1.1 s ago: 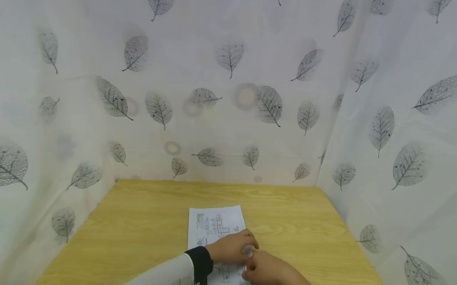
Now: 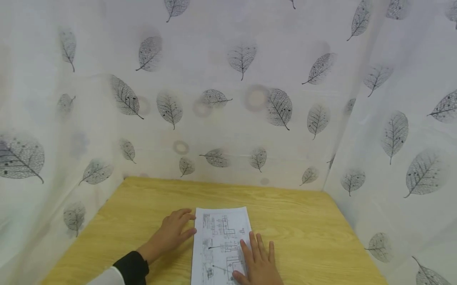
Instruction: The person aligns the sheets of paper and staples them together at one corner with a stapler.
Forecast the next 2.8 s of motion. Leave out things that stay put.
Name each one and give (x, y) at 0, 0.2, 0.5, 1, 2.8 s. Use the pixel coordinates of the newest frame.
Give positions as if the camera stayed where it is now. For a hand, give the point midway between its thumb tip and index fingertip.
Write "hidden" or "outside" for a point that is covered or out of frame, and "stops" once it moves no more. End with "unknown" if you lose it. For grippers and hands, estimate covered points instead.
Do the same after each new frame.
left hand: (195, 225) (198, 227) (200, 229) (205, 231) unknown

